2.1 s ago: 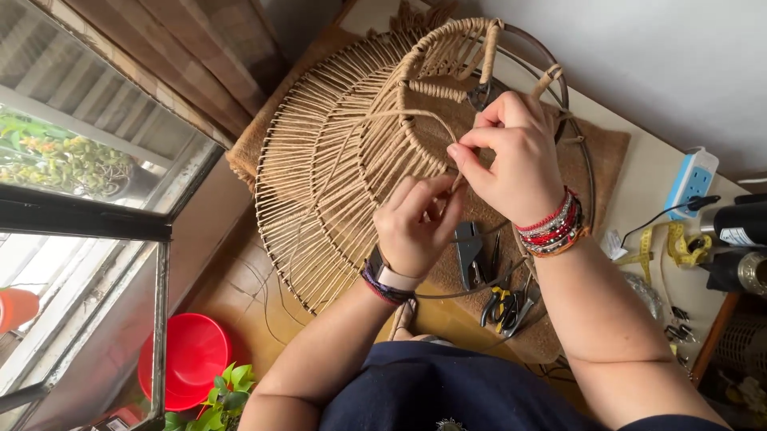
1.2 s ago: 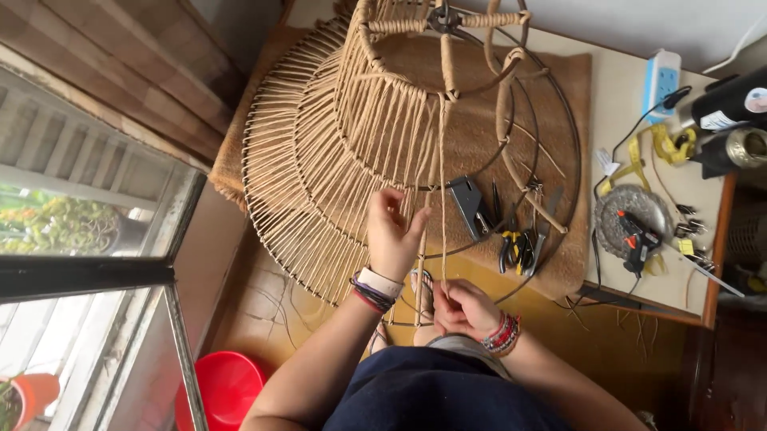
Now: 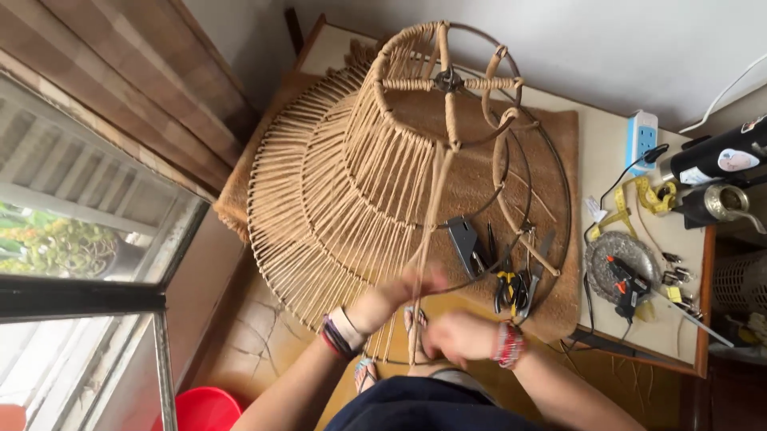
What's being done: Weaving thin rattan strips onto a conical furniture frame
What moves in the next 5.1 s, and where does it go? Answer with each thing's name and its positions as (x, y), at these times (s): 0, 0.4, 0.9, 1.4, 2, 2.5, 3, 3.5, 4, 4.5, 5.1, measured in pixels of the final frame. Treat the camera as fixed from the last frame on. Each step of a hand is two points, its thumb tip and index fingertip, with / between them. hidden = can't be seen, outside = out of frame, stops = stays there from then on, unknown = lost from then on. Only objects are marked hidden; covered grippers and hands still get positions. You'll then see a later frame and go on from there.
long thin tan rattan strip: (422, 266) (436, 249) (462, 240) (450, 270) (440, 295) (388, 274) (397, 267) (444, 244) (432, 192) (445, 299) (417, 230)
left hand: (408, 297)/(415, 304) (408, 317)/(399, 334) (401, 323)/(393, 334) (413, 309)/(414, 313) (400, 326)/(397, 329) (368, 262)/(391, 244) (368, 277)/(405, 288) (383, 281)/(396, 273) (397, 314)/(384, 304) (418, 252)/(415, 237) (422, 232)/(420, 233)
right hand: (433, 333)/(437, 347) (435, 343)/(436, 355) (442, 290)/(420, 294) (436, 318)/(441, 332) (438, 302)/(428, 317) (436, 253)/(411, 240) (437, 232)/(413, 212) (437, 266)/(435, 261) (433, 225)/(413, 211) (428, 224)/(424, 229) (429, 228)/(419, 227)

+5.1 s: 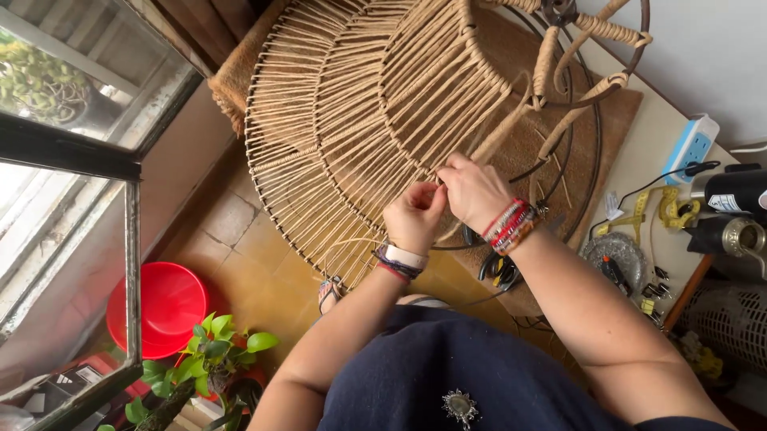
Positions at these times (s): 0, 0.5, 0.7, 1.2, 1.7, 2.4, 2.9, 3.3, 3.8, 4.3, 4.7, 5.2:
long thin tan rattan strip: (437, 182) (405, 221) (421, 247) (349, 293) (393, 316) (386, 314) (384, 292) (374, 308) (396, 294) (378, 303) (375, 293) (321, 389)
left hand: (441, 186)/(439, 186) (400, 201)/(414, 211) (363, 239)/(366, 239) (374, 286)/(373, 316) (395, 270)/(405, 270) (366, 328)/(370, 331) (365, 348)/(370, 343) (373, 334)/(361, 343) (381, 319)/(382, 307) (370, 314)/(366, 303) (373, 306)/(367, 311) (346, 315)/(347, 309)
right hand: (452, 184)/(441, 180) (416, 243)/(423, 230) (420, 260)/(423, 296) (427, 314)/(384, 296) (390, 335)/(396, 361) (409, 301)/(393, 290) (408, 303)/(397, 309) (408, 282)/(395, 275) (402, 290)/(393, 295) (407, 278)/(390, 278) (389, 296)/(386, 297) (403, 289)/(387, 281)

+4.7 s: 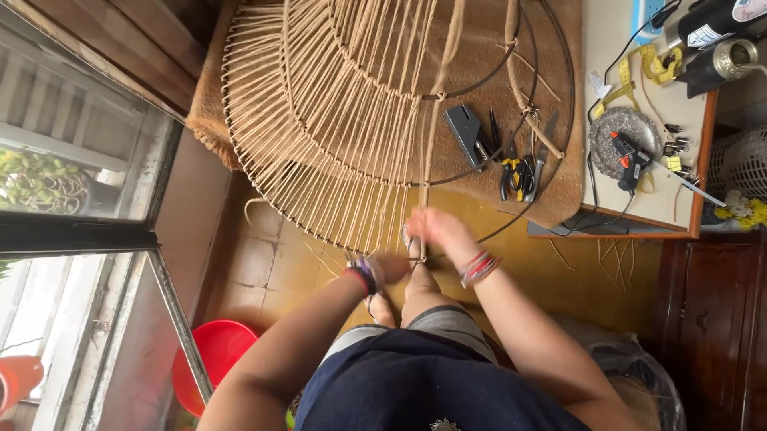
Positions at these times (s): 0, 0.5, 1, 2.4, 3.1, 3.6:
long thin tan rattan strip: (411, 245) (397, 353) (410, 278) (411, 186) (405, 215) (412, 236)
left hand: (413, 259)/(411, 269) (394, 285)/(392, 280) (398, 269)/(401, 263) (413, 187)/(413, 190) (402, 233)/(417, 244) (395, 251)/(400, 236)
right hand: (424, 239)/(421, 242) (433, 221)/(416, 224) (433, 263)/(430, 271) (438, 189)/(415, 176) (434, 183)/(412, 172) (424, 222)/(416, 228)

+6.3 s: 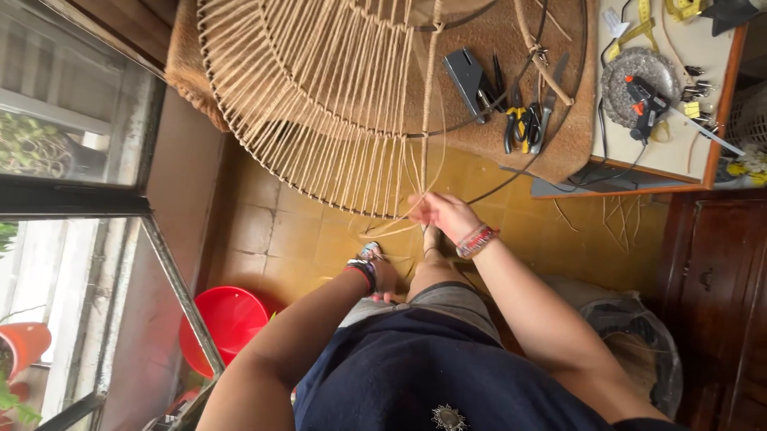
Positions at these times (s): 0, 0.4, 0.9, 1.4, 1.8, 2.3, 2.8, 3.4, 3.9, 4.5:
long thin tan rattan strip: (407, 218) (435, 192) (423, 186) (415, 185) (417, 167) (416, 156) (421, 172) (418, 189) (419, 224) (410, 246)
left hand: (402, 289)/(386, 293) (411, 199)/(404, 194) (416, 191)/(424, 198) (417, 189)/(413, 195) (420, 72)/(438, 14) (419, 59)/(408, 48) (444, 51)/(432, 50) (416, 207)/(422, 215) (404, 253)/(410, 249) (406, 242)/(413, 244)
right hand: (429, 206)/(417, 207) (436, 212)/(430, 204) (433, 223)/(431, 221) (413, 170)/(414, 168) (417, 167)/(421, 172) (418, 167)/(420, 167) (420, 174)/(424, 180) (422, 226)/(421, 233) (425, 229)/(421, 235) (423, 272)/(425, 279)

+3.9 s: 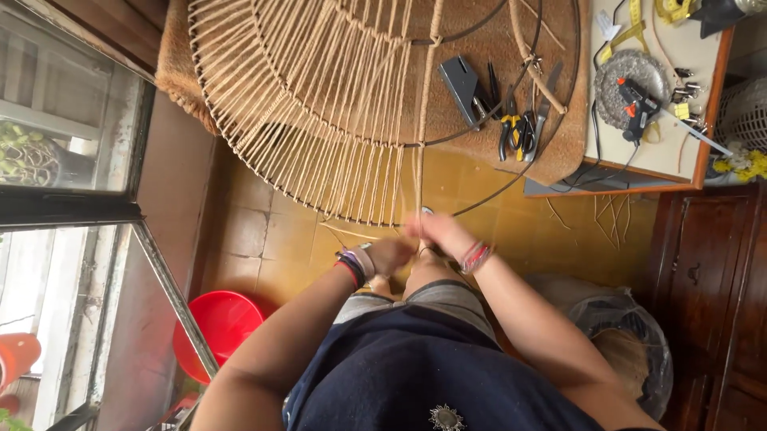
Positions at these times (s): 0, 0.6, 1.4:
long thin tan rattan strip: (415, 221) (406, 243) (406, 209)
left hand: (400, 250)/(405, 246) (401, 239)/(409, 241) (393, 236)/(397, 235)
right hand: (421, 226)/(417, 232) (420, 270)/(422, 277) (433, 232)/(431, 241)

